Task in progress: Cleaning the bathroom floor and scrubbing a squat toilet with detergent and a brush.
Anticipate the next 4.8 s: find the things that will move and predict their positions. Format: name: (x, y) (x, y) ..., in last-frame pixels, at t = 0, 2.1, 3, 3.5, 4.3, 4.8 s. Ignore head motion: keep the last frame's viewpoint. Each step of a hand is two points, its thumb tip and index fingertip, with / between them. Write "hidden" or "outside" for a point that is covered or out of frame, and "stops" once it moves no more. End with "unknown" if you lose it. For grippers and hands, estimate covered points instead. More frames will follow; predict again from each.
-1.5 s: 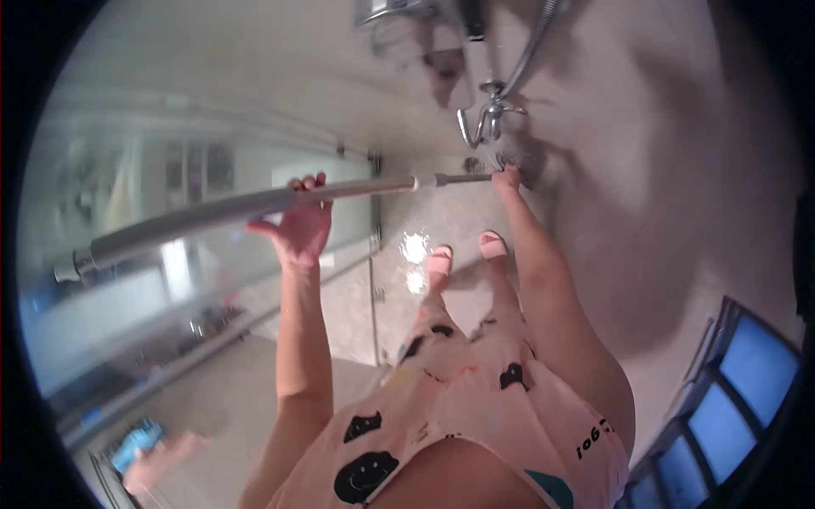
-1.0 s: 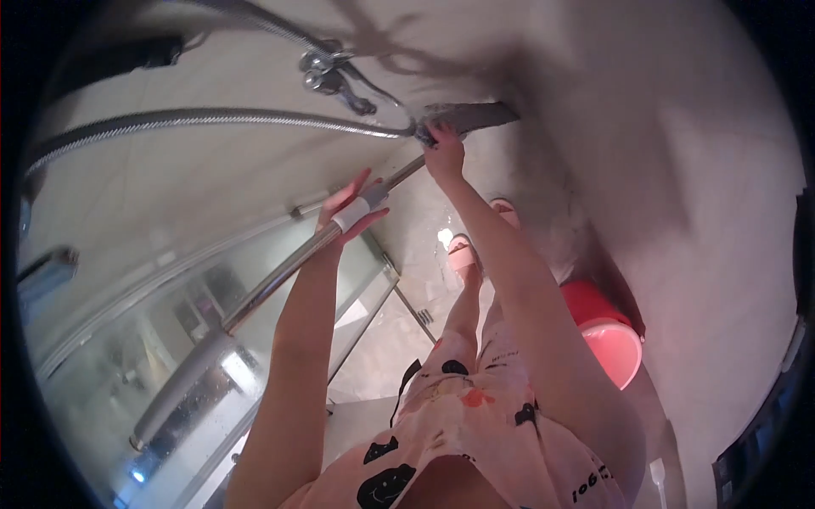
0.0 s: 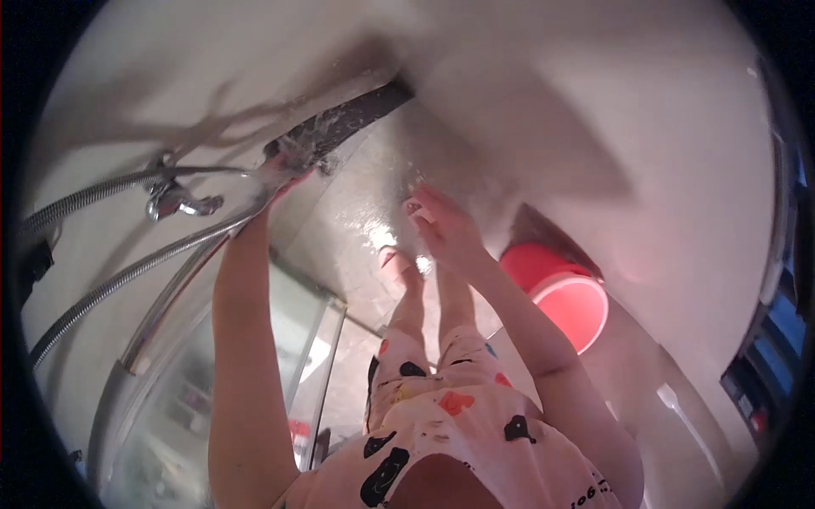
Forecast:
flat mop with gray pad and metal handle: (252, 211) (232, 356) (261, 405) (265, 341) (256, 253) (289, 383)
white plastic scraper: hidden hidden (304, 273) (334, 156) (438, 165) (214, 122)
left hand: (303, 162)/(306, 148) (238, 305)/(236, 283) (257, 368)/(251, 346) (271, 299)/(274, 290) (266, 209)/(273, 205) (278, 339)/(281, 326)
right hand: (422, 220)/(420, 194) (404, 178)/(411, 177) (335, 276)/(335, 272) (321, 161)/(325, 164) (425, 187)/(428, 185) (225, 183)/(236, 166)

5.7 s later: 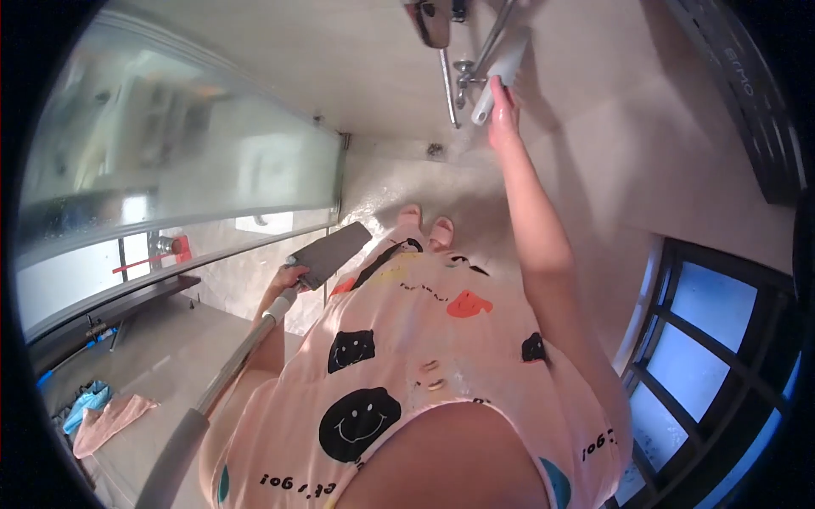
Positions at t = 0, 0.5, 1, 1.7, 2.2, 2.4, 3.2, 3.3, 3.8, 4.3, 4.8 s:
flat mop with gray pad and metal handle: (288, 295) (287, 333) (273, 320) (272, 312) (203, 363) (204, 354) (195, 344) (195, 348) (229, 343) (257, 302) (275, 287)
white plastic scraper: (502, 74) (505, 76) (487, 92) (314, 269) (431, 213) (289, 270) (424, 259) (461, 243) (648, 290) hidden hidden
left hand: (307, 267)/(308, 265) (302, 308)/(304, 302) (289, 292)/(295, 284) (293, 277)/(299, 266) (217, 343)/(223, 318) (216, 337)/(222, 314) (204, 331)/(212, 307) (207, 332)/(213, 310) (248, 328)/(248, 332) (292, 278)/(297, 285) (303, 258)/(309, 259)
right hand: (496, 77)/(492, 74) (492, 75)/(490, 76) (476, 99)/(475, 104) (336, 282)/(329, 259) (427, 225)/(439, 212) (310, 292)/(299, 275) (416, 268)/(426, 249) (458, 261)/(477, 245) (633, 310)/(647, 305) (335, 337)/(314, 310) (208, 359)/(209, 361)

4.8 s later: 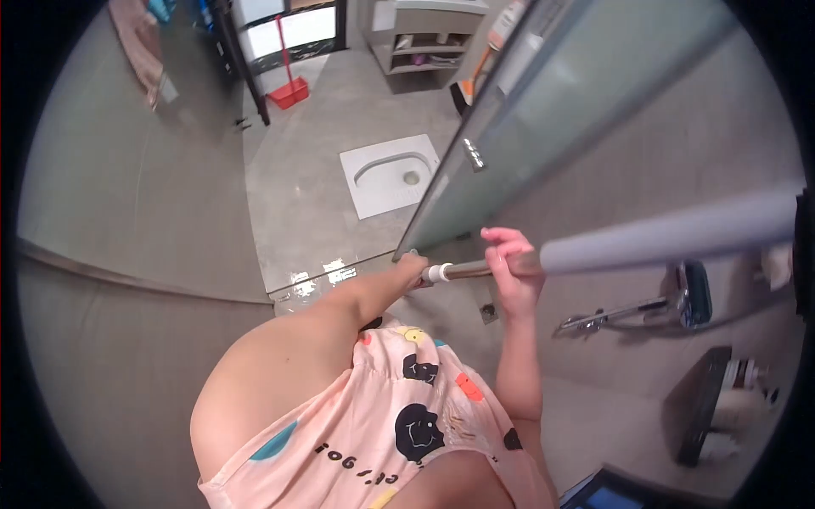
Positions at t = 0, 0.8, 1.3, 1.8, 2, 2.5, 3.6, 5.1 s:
flat mop with gray pad and metal handle: (465, 270) (344, 156) (194, 184) (163, 180) (176, 156) (188, 160) (181, 180) hidden
white detergent bottle with blue label: hidden hidden (499, 158) (499, 158) (499, 158) (499, 158) (499, 158) (506, 140)
left hand: (428, 264)/(425, 268) (331, 193)/(332, 195) (250, 156)/(245, 157) (200, 150)/(199, 156) (196, 137)/(196, 143) (207, 148)/(206, 147) (221, 208)/(217, 211) (334, 103)/(334, 105)
right hand: (487, 252)/(495, 257) (311, 101)/(313, 94) (180, 140)/(178, 138) (162, 146)/(160, 141) (171, 126)/(171, 120) (227, 87)/(230, 88) (392, 183)/(396, 187) (508, 138)/(513, 149)

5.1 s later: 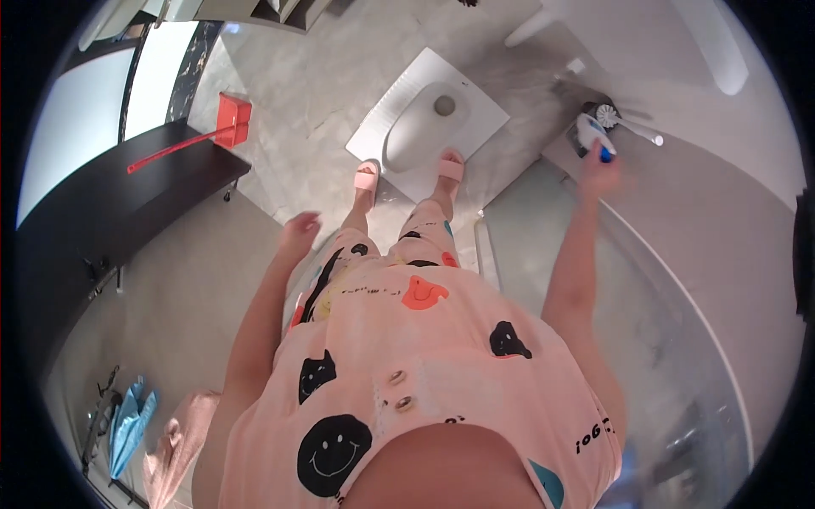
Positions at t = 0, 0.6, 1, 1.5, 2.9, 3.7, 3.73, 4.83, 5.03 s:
white detergent bottle with blue label: (592, 135) (387, 152) (361, 170) (361, 158) (408, 161) (339, 123) (337, 123) (454, 118) (447, 124)
blue bottle cap: (606, 155) (427, 160) (392, 163) (413, 166) (496, 186) (541, 210) (540, 210) (550, 231) (552, 219)
left hand: (319, 224)/(317, 215) (381, 151)/(380, 132) (365, 193)/(376, 170) (365, 173)/(367, 144) (395, 190)/(396, 165) (336, 151)/(320, 137) (336, 150)/(320, 137) (434, 138)/(430, 119) (438, 145)/(441, 125)
right hand: (597, 139)/(605, 152) (426, 132)/(427, 156) (406, 166)/(393, 149) (412, 166)/(411, 149) (484, 172)/(483, 165) (540, 194)/(540, 189) (539, 195)/(540, 189) (548, 219)/(550, 214) (541, 208)/(549, 200)

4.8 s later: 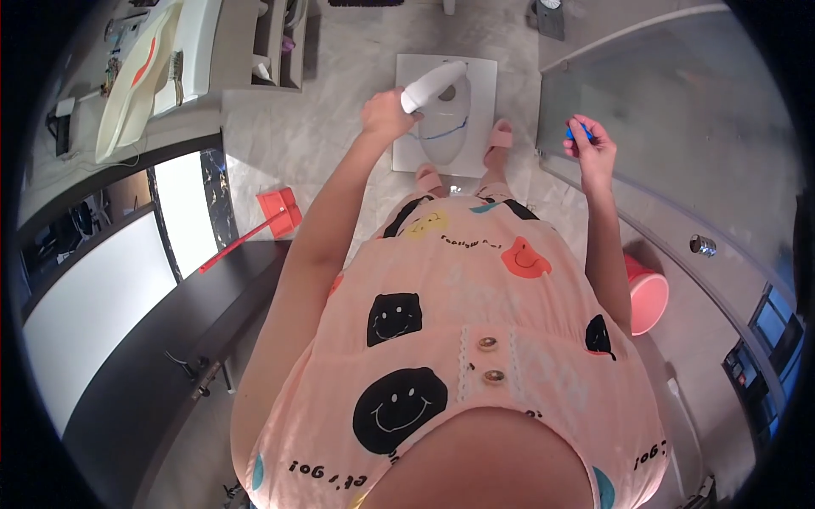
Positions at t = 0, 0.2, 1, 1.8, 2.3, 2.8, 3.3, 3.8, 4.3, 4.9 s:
white detergent bottle with blue label: (423, 92) (416, 99) (404, 146) (375, 155) (357, 141) (433, 34) (565, 15) (561, 7) stops
blue bottle cap: (578, 131) (568, 115) (440, 123) (396, 136) (385, 118) (471, 42) (515, 16) outside outside outside
white toilet brush: outside outside outside outside outside outside outside outside outside (509, 58)
left hand: (418, 120)/(403, 107) (421, 122)/(412, 104) (407, 169)/(403, 143) (385, 175)/(377, 149) (373, 158)/(363, 137) (410, 78)/(395, 48) (385, 159)/(369, 156) (390, 162)/(378, 162) (393, 176)/(383, 177) (369, 192)/(363, 190)
right hand: (572, 121)/(572, 117) (556, 114)/(559, 102) (446, 135)/(435, 116) (394, 141)/(399, 126) (381, 118)/(393, 121) (463, 30)/(476, 51) (565, 21)/(572, 23) (567, 9)/(580, 12) outside (545, 63)/(544, 73)

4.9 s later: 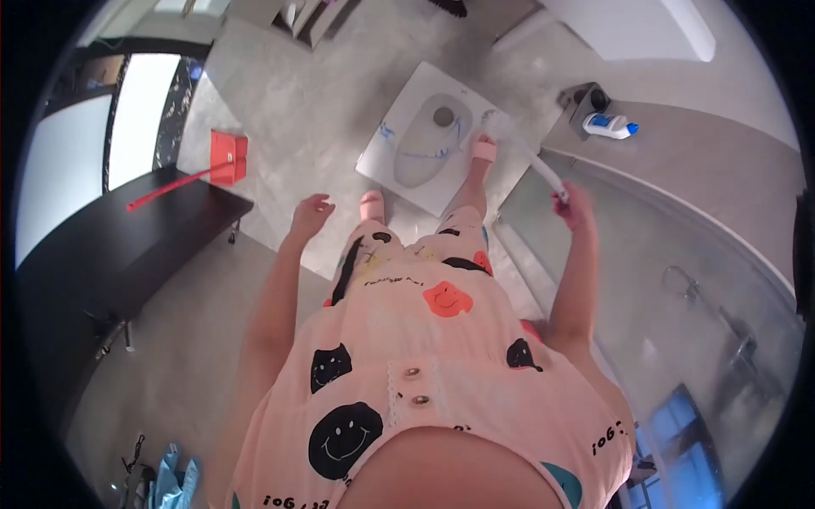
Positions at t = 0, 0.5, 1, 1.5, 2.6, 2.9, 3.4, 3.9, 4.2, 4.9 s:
white toilet brush: (531, 158) (398, 168) (433, 136) (427, 153) (391, 161) (363, 182) (398, 200) (410, 202) (432, 229) (483, 179)
left hand: (330, 209)/(324, 200) (381, 237)/(380, 232) (420, 242)/(417, 237) (419, 237)/(417, 231) (413, 244)/(409, 239) (413, 243)/(409, 239) (412, 243)/(409, 239) (411, 243)/(408, 239) (409, 244)/(406, 240) (420, 246)/(417, 241)
right hand: (559, 180)/(551, 186) (412, 193)/(415, 179) (433, 151)/(435, 137) (438, 168)/(437, 153) (405, 179)/(402, 166) (394, 194)/(390, 181) (428, 222)/(424, 209) (426, 230)/(424, 217) (454, 254)/(450, 238) (489, 210)/(495, 197)

